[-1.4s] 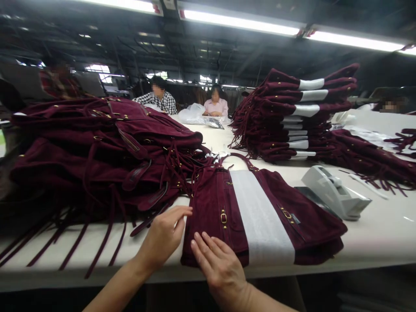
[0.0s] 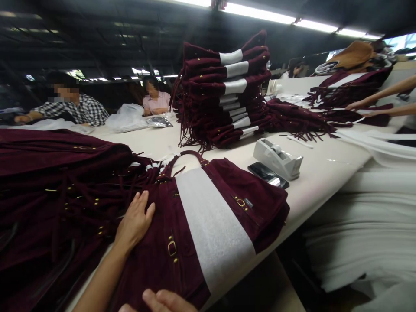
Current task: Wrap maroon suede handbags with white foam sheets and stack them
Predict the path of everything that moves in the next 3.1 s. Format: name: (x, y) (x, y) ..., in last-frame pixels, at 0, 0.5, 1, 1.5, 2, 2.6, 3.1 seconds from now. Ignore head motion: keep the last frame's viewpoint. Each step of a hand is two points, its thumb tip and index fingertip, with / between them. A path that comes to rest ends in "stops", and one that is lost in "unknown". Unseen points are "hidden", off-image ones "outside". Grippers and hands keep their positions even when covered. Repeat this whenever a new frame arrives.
maroon suede handbag with white foam band: (208, 225) (211, 212) (209, 215) (210, 213) (205, 219) (208, 224) (212, 219)
left hand: (151, 205)/(147, 191) (157, 202)/(148, 190) (157, 202)/(147, 190) (156, 202)/(148, 190) (157, 202)/(147, 190) (158, 210)/(147, 197) (148, 245)/(154, 227)

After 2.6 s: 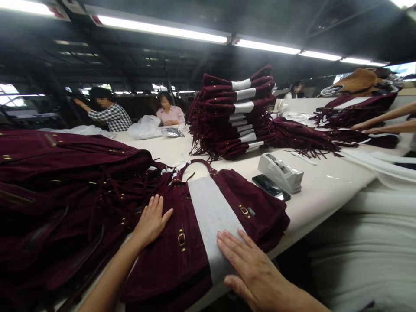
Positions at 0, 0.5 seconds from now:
left hand: (169, 210)/(161, 197) (162, 236)/(167, 223)

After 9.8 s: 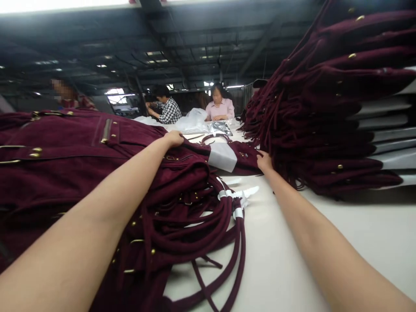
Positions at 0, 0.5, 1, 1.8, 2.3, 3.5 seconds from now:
maroon suede handbag with white foam band: (222, 156) (222, 156) (225, 154) (230, 152) stops
left hand: (187, 136)/(183, 135) (187, 135)/(181, 136) (193, 139)/(189, 137) (201, 156)/(198, 152) (200, 155)/(198, 153) outside

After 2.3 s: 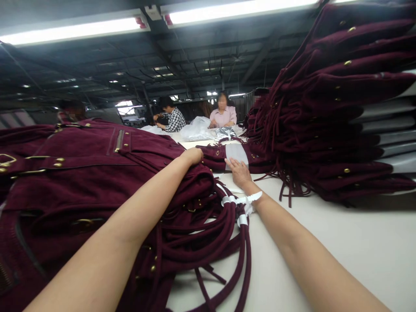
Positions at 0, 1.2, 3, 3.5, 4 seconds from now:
maroon suede handbag with drawstrings: (101, 156) (101, 156) hidden outside outside
left hand: (204, 163)/(202, 160) outside unknown
right hand: (236, 171)/(225, 161) (188, 244)/(185, 206) unknown

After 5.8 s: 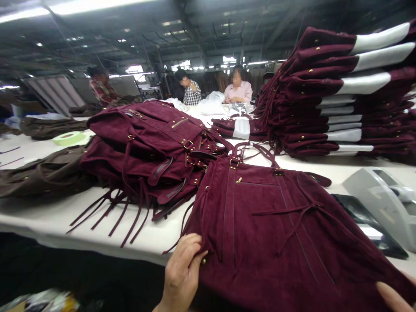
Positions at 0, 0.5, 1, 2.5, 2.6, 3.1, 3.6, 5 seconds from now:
maroon suede handbag with drawstrings: (286, 234) (269, 244) (255, 233) (254, 252) (250, 250) (256, 252) (253, 247) (264, 243)
left hand: (199, 251)/(202, 250) (204, 256)/(215, 265) (203, 252)/(202, 251) (181, 229)/(185, 234) (178, 230)/(183, 229) (182, 234)/(177, 236) (182, 237)/(176, 235) (248, 228)/(251, 220)

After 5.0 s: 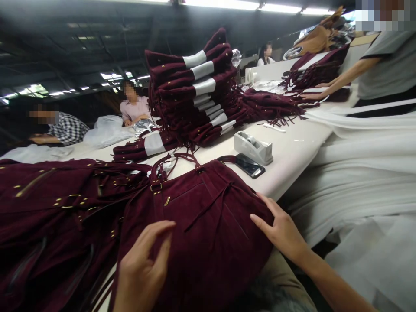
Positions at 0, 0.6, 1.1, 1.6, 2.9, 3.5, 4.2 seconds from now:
maroon suede handbag with drawstrings: (198, 234) (207, 222) (211, 216) (212, 207) (212, 208) (204, 216) (213, 230)
left hand: (169, 239)/(170, 228) (216, 181)/(218, 171) (229, 178)/(234, 181) (209, 169)/(212, 169) (221, 163)/(218, 164) (224, 163)/(222, 164) (223, 160)/(221, 158)
right hand: (254, 213)/(256, 194) (263, 201)/(262, 205) (262, 202)/(256, 201) (249, 191)/(248, 184) (261, 183)/(258, 185) (264, 196)/(254, 179) (229, 188)/(227, 175)

